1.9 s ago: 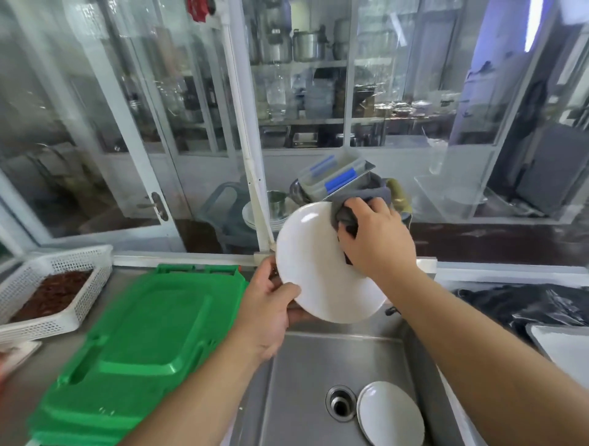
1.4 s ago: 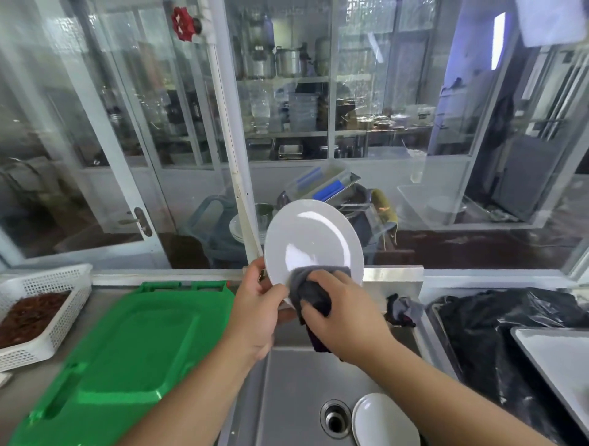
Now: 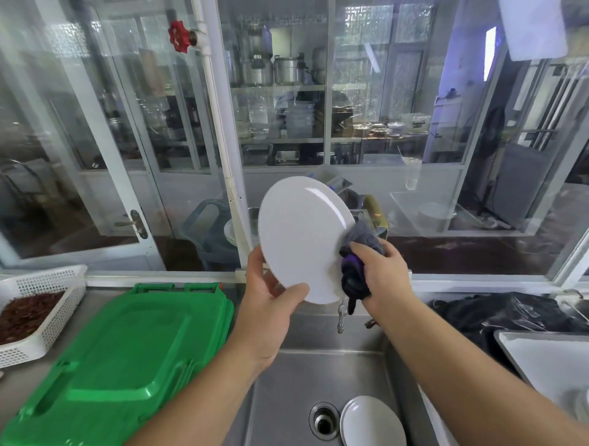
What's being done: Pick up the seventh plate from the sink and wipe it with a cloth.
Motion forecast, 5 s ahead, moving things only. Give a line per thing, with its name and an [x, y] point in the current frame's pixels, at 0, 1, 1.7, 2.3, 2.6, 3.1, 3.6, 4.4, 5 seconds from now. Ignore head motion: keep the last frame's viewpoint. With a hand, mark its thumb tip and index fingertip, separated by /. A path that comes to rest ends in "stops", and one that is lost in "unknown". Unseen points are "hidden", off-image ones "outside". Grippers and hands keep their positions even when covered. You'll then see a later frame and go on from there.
white round plate: [306, 240] [323, 235] [319, 256] [319, 243] [318, 261] [310, 254] [336, 270] [320, 244] [329, 263]
dark grey cloth: [358, 257] [357, 272] [366, 236] [352, 278] [367, 254] [351, 249] [310, 224] [326, 259] [349, 274]
left hand: [307, 288]/[282, 243] [308, 278]/[299, 243] [279, 264]/[281, 231] [313, 282]/[290, 242] [282, 265]/[282, 235] [286, 278]/[283, 239] [307, 293]/[307, 251] [301, 283]/[296, 232] [307, 301]/[328, 245]
right hand: [349, 244]/[359, 239] [354, 252]/[364, 251] [353, 227]/[364, 211] [349, 263]/[359, 260] [357, 247]/[369, 231] [344, 259]/[348, 243] [313, 238]/[308, 220] [316, 266]/[324, 250] [353, 227]/[335, 245]

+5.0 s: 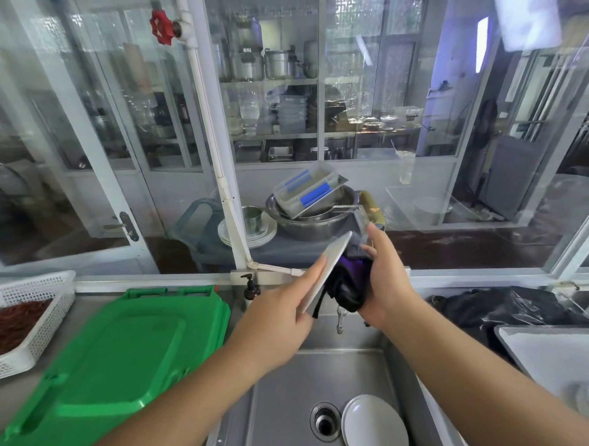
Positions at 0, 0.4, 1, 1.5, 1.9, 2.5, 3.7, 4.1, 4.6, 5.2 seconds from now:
white round plate: [329, 269] [320, 288] [335, 271] [317, 278] [310, 290] [311, 304] [308, 299] [317, 305] [293, 271] [306, 293]
dark grey cloth: [350, 280] [360, 311] [380, 306] [368, 322] [354, 261] [288, 226] [354, 277] [284, 229] [347, 263] [358, 270]
left hand: [306, 309]/[328, 250] [311, 323]/[351, 278] [282, 269]/[268, 257] [285, 284]/[286, 272] [289, 297]/[294, 282] [297, 302]/[299, 289] [281, 291]/[291, 282] [291, 288]/[297, 278] [279, 280]/[279, 261] [281, 281]/[288, 268]
right hand: [354, 230]/[335, 248] [347, 272]/[331, 277] [375, 262]/[358, 256] [375, 256]/[346, 277] [349, 243]/[347, 240] [286, 250]/[285, 232] [342, 252]/[342, 250] [284, 263]/[278, 237] [338, 233]/[335, 239] [343, 244]/[344, 239]

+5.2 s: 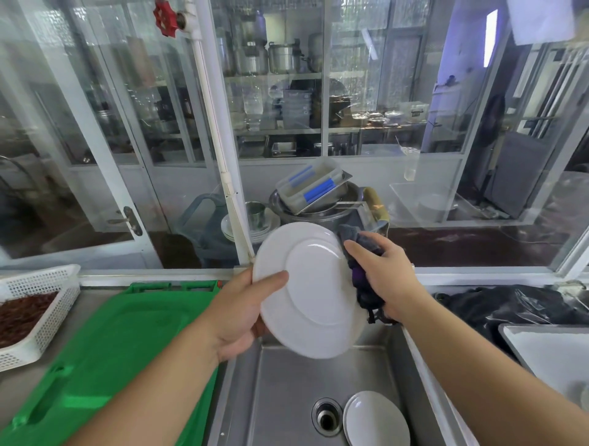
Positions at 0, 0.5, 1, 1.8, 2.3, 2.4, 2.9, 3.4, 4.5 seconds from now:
white round plate: [310, 290] [322, 299] [286, 251] [308, 290] [312, 285] [302, 273] [296, 259] [284, 261] [296, 278]
dark grey cloth: [363, 267] [309, 224] [339, 282] [347, 252] [323, 220] [337, 235] [344, 285] [338, 273] [305, 233]
left hand: [286, 277]/[292, 264] [299, 294]/[305, 277] [284, 265]/[279, 243] [278, 283]/[286, 270] [284, 285]/[289, 270] [289, 278]/[284, 262] [300, 284]/[288, 248] [272, 267]/[276, 252] [284, 283]/[285, 268]
right hand: [348, 240]/[349, 235] [300, 240]/[298, 217] [336, 248]/[334, 257] [333, 239]/[330, 230] [309, 223]/[311, 209] [325, 214]/[325, 217] [338, 252]/[335, 261] [327, 266]/[327, 262] [293, 239]/[294, 223]

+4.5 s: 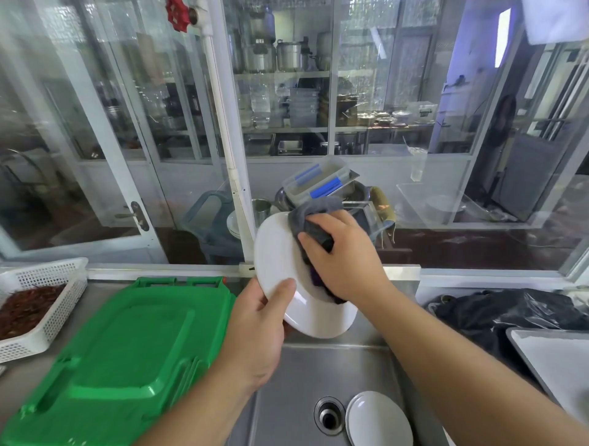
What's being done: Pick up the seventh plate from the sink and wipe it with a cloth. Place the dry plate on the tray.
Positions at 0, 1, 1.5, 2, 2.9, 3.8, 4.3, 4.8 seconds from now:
white round plate: [306, 275] [329, 259] [362, 283] [392, 303] outside outside outside outside
dark grey cloth: [315, 230] [356, 285] [402, 334] [449, 354] outside hidden outside outside
left hand: [294, 280]/[295, 265] [317, 302]/[320, 279] [346, 324]/[376, 290] [324, 282]/[339, 287] [451, 392]/[462, 389] outside outside outside
right hand: [303, 236]/[304, 220] [358, 233]/[331, 259] [410, 269]/[365, 268] [450, 284]/[405, 282] outside unknown

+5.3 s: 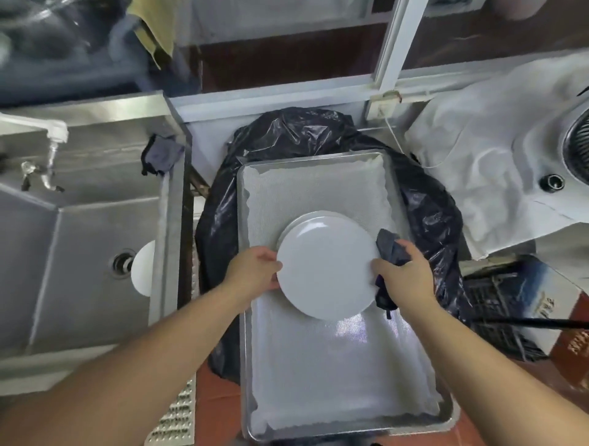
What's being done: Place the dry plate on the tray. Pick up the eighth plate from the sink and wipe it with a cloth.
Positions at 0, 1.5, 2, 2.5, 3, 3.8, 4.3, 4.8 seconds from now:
dark grey cloth: [389, 262] [378, 250] [400, 255] [350, 250] [134, 353] outside outside outside
left hand: [279, 267]/[281, 261] [274, 252]/[274, 245] [270, 252]/[269, 244] [220, 299]/[220, 283] outside/[25, 440] outside outside outside
right hand: [377, 263]/[391, 239] [376, 258]/[378, 253] [391, 256]/[394, 245] [351, 262]/[348, 255] [143, 375]/[137, 357] outside outside outside

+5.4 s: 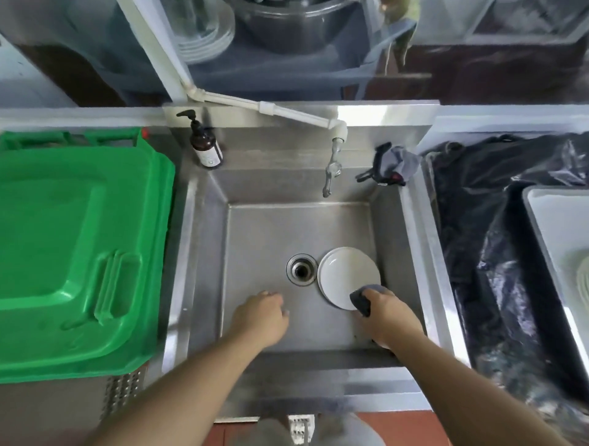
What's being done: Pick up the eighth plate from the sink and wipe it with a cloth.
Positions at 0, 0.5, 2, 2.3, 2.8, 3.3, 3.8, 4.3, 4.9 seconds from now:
dark grey cloth: [365, 298] [366, 292] [371, 284] [371, 287] [355, 301] [332, 227] [356, 168] outside [211, 98]
white round plate: [349, 278] [349, 278] [350, 277] [332, 278] [291, 274] [278, 244] [308, 202] [301, 201] [72, 16]
left hand: [285, 306]/[279, 301] [308, 297]/[303, 295] [324, 282]/[327, 278] [314, 287]/[313, 280] [270, 286]/[263, 264] [249, 266]/[243, 233] [262, 249]/[252, 186] [207, 263]/[201, 151] [92, 160]/outside
right hand: [368, 315]/[365, 306] [365, 306]/[366, 291] [366, 295]/[371, 282] [364, 297]/[371, 284] [343, 290]/[356, 291] [323, 226]/[317, 205] [354, 211]/[336, 161] [177, 21]/outside [179, 127]/[196, 71]

